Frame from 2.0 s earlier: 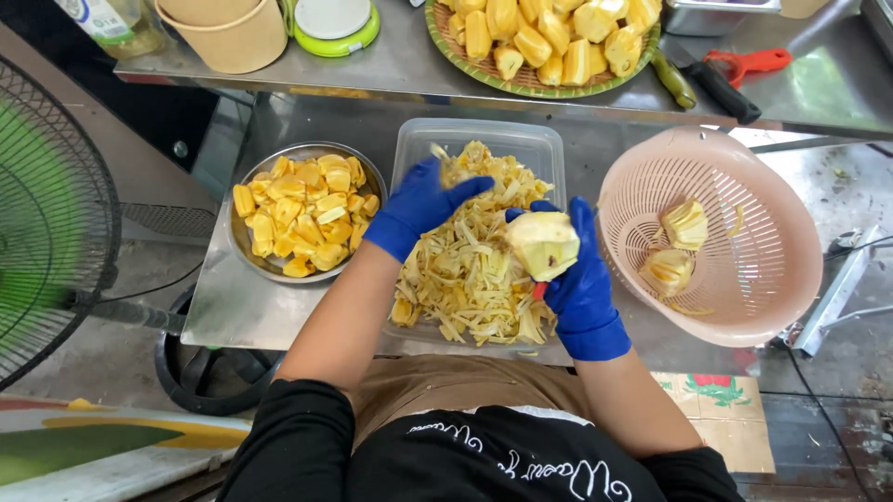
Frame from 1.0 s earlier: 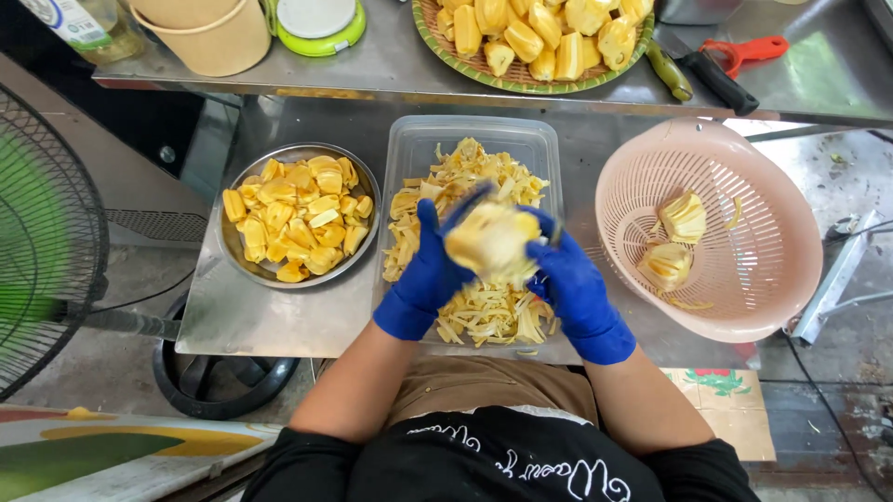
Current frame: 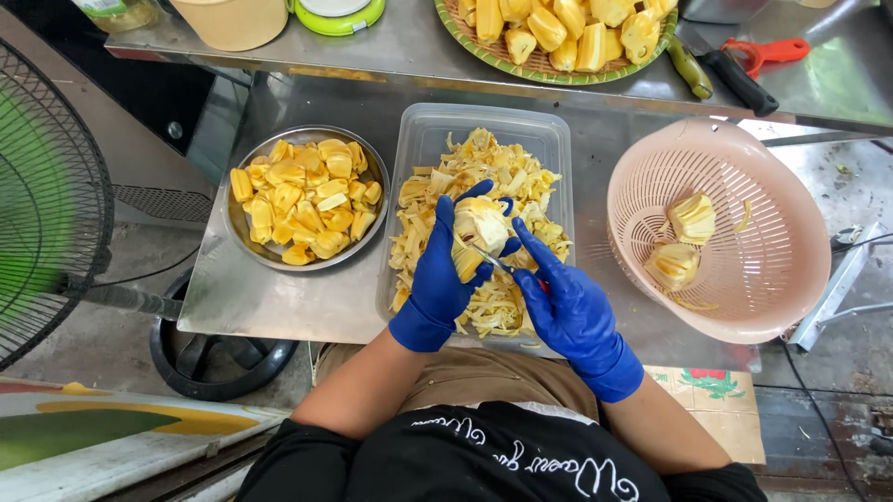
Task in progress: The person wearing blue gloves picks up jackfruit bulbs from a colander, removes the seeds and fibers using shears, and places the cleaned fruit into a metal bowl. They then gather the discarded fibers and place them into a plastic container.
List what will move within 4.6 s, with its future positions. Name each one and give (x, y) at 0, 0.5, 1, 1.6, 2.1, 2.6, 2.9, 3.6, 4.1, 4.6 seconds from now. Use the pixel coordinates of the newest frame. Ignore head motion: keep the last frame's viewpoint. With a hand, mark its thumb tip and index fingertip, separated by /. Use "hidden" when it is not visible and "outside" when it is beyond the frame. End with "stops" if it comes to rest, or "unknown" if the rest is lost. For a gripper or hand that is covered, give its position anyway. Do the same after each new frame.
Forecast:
small red-handled knife: (491, 259) (504, 264) hidden hidden hidden hidden hidden (516, 231) (522, 215) (529, 195)
yellow jackfruit piece: (479, 234) (484, 244) (481, 244) (481, 242) (477, 250) (479, 260) (484, 251) (470, 244) (463, 239) (480, 227)
left hand: (441, 202)/(489, 186) (454, 203)/(501, 194) (449, 210)/(488, 191) (450, 207)/(490, 190) (454, 211)/(493, 210) (458, 222)/(496, 229) (456, 216)/(489, 220) (438, 208)/(484, 205) (427, 213)/(460, 213) (490, 260)/(463, 207)
right hand: (520, 276)/(525, 225) (510, 267)/(507, 219) (513, 259)/(510, 216) (515, 260)/(510, 212) (511, 256)/(498, 212) (513, 262)/(495, 217) (517, 253)/(496, 207) (532, 229)/(517, 215) (525, 225)/(524, 240) (496, 230)/(490, 199)

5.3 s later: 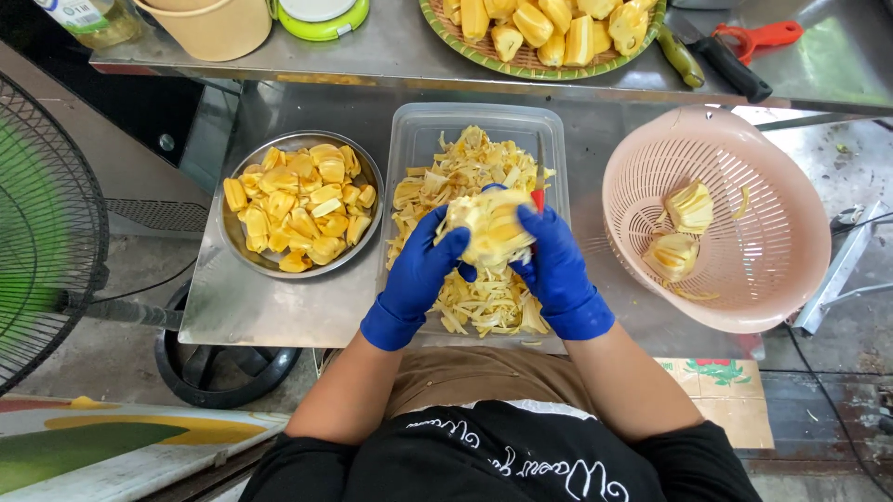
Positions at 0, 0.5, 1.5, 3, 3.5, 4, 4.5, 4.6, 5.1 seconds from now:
small red-handled knife: (539, 188) (541, 200) (545, 221) hidden hidden hidden hidden (488, 258) hidden
yellow jackfruit piece: (488, 227) (576, 209) (504, 261) (447, 226) (443, 231) (443, 244) (452, 252) (453, 252) (455, 259)
left hand: (462, 233)/(467, 209) (413, 205)/(440, 178) (481, 274)/(490, 234) (463, 251)/(434, 207) (467, 250)/(450, 204) (453, 264)/(459, 220) (458, 275)/(470, 236) stops
right hand: (525, 211)/(495, 196) (609, 212)/(587, 171) (531, 245)/(510, 229) (531, 232)/(507, 217) (484, 268)/(468, 218) (487, 277)/(470, 234) (486, 274)/(479, 249) (480, 272)/(474, 239) (491, 282)/(475, 240)

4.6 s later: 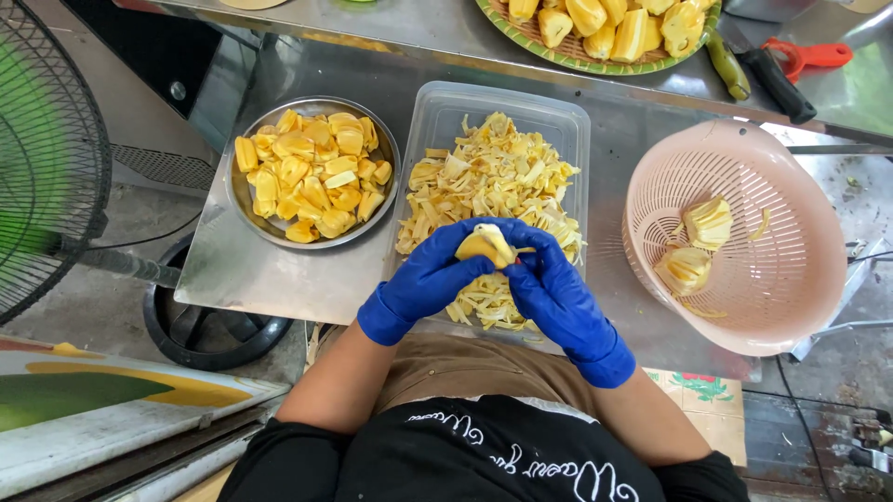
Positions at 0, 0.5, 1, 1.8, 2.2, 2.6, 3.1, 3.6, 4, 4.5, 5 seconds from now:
small red-handled knife: (519, 257) hidden hidden hidden hidden hidden (504, 210) (535, 212) (562, 194) (493, 201) (486, 218)
yellow jackfruit piece: (486, 247) (487, 254) (493, 260) (486, 231) (484, 229) (468, 220) (475, 222) (483, 233) (451, 211) (450, 213) (469, 225)
left hand: (488, 266)/(502, 227) (483, 269)/(500, 234) (488, 274)/(511, 244) (510, 256)/(508, 194) (480, 255)/(498, 219) (482, 245)/(483, 195) (484, 248)/(477, 202) (485, 258)/(485, 210) (440, 223)/(471, 202) (437, 204)/(476, 184) (450, 217)/(485, 183)
right hand: (510, 269)/(507, 235) (519, 282)/(507, 237) (521, 286)/(507, 242) (513, 260)/(498, 231) (552, 202)/(539, 186) (520, 214)/(525, 170) (520, 227)/(502, 199) (516, 212)/(501, 203) (540, 193)/(524, 186) (515, 227)/(496, 194) (500, 233)/(485, 204)

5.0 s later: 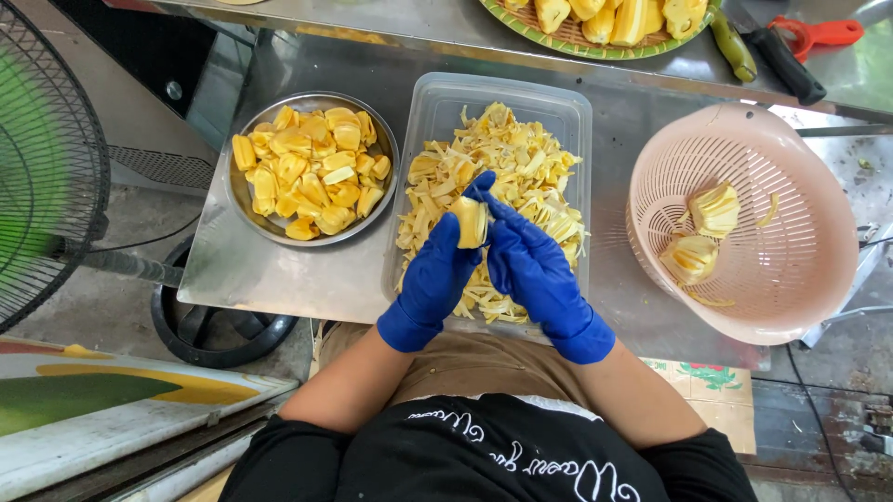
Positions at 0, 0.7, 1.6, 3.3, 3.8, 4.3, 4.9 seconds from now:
small red-handled knife: (486, 214) (478, 237) (562, 196) hidden (570, 257) (617, 236) (573, 245)
yellow jackfruit piece: (469, 222) (469, 214) (495, 240) hidden hidden hidden hidden
yellow jackfruit piece: (545, 259) (545, 259) (545, 259) (545, 259) (547, 256) (565, 248) (537, 259)
left hand: (449, 213)/(485, 178) (451, 202)/(482, 203) (490, 243)/(494, 228) (472, 235)/(454, 178) (488, 239)/(479, 187) (520, 269)/(520, 222) (529, 275)/(530, 240)
right hand: (500, 229)/(485, 200) (497, 253)/(482, 211) (538, 205)/(531, 203) unknown

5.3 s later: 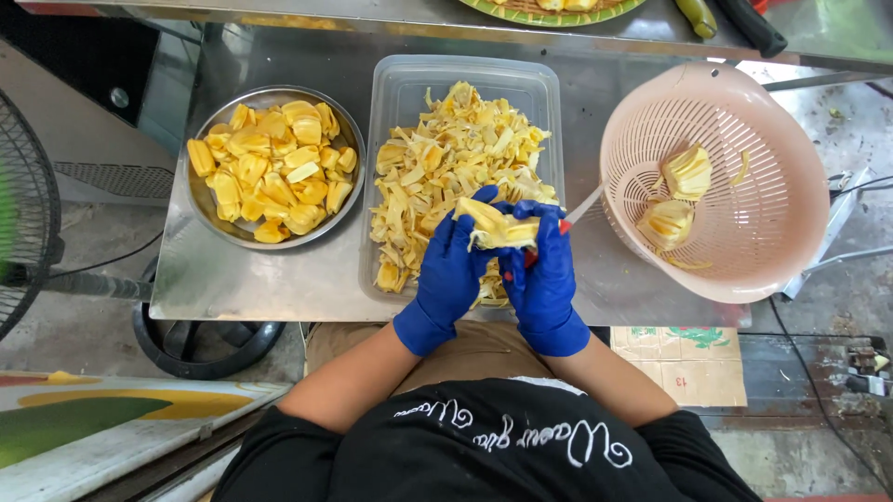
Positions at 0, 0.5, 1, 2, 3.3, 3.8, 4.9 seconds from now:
small red-handled knife: (575, 215) (600, 273) (596, 245) hidden hidden hidden hidden
yellow jackfruit piece: (497, 226) (505, 236) (607, 202) (440, 220) (455, 255) (458, 230) (428, 206)
left hand: (479, 230)/(484, 202) (461, 222)/(484, 191) (518, 279)/(532, 248) (445, 239)/(455, 206) (477, 278)/(466, 243) (471, 250)/(459, 214) (415, 208)/(420, 179)
right hand: (552, 224)/(527, 216) (544, 259)/(561, 252) (652, 200)/(604, 189) (522, 243)/(503, 207) (480, 269)/(464, 237) (490, 248)/(476, 232) (499, 202)/(501, 155)

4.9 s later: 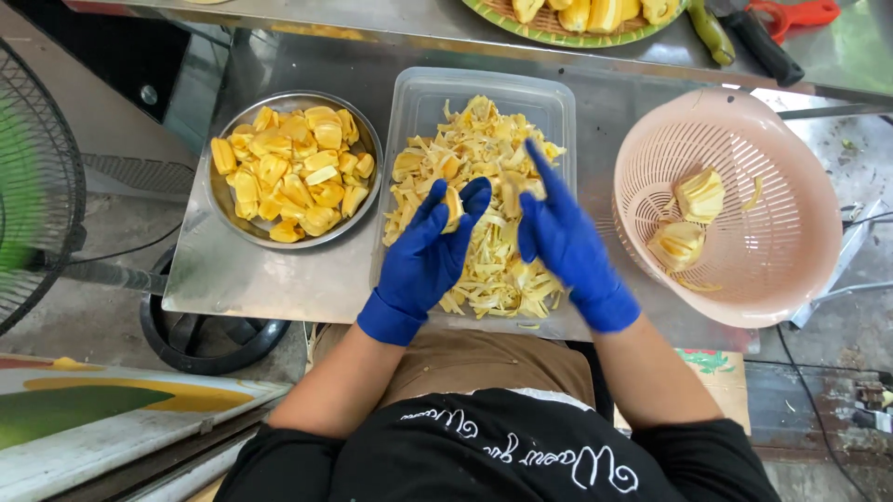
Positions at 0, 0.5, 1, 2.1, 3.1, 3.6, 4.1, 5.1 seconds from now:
small red-handled knife: hidden hidden (540, 202) (473, 234) hidden hidden (464, 236) (566, 185)
yellow jackfruit piece: (452, 208) (470, 217) (454, 224) (460, 229) (474, 228) (465, 227) (466, 229) (467, 216)
left hand: (439, 209)/(444, 181) (456, 221)/(463, 190) (430, 202)/(477, 180) (443, 208)/(482, 210) (456, 212)/(494, 213) (446, 211)/(487, 211) (443, 215)/(475, 206) (457, 214)/(475, 186)
right hand: (522, 208)/(526, 160) (524, 224)/(506, 197) (519, 209)/(526, 199) (504, 257)/(482, 223) (534, 218)/(516, 192) (496, 262)/(478, 225) (495, 259)/(474, 224) (524, 194)/(522, 196)

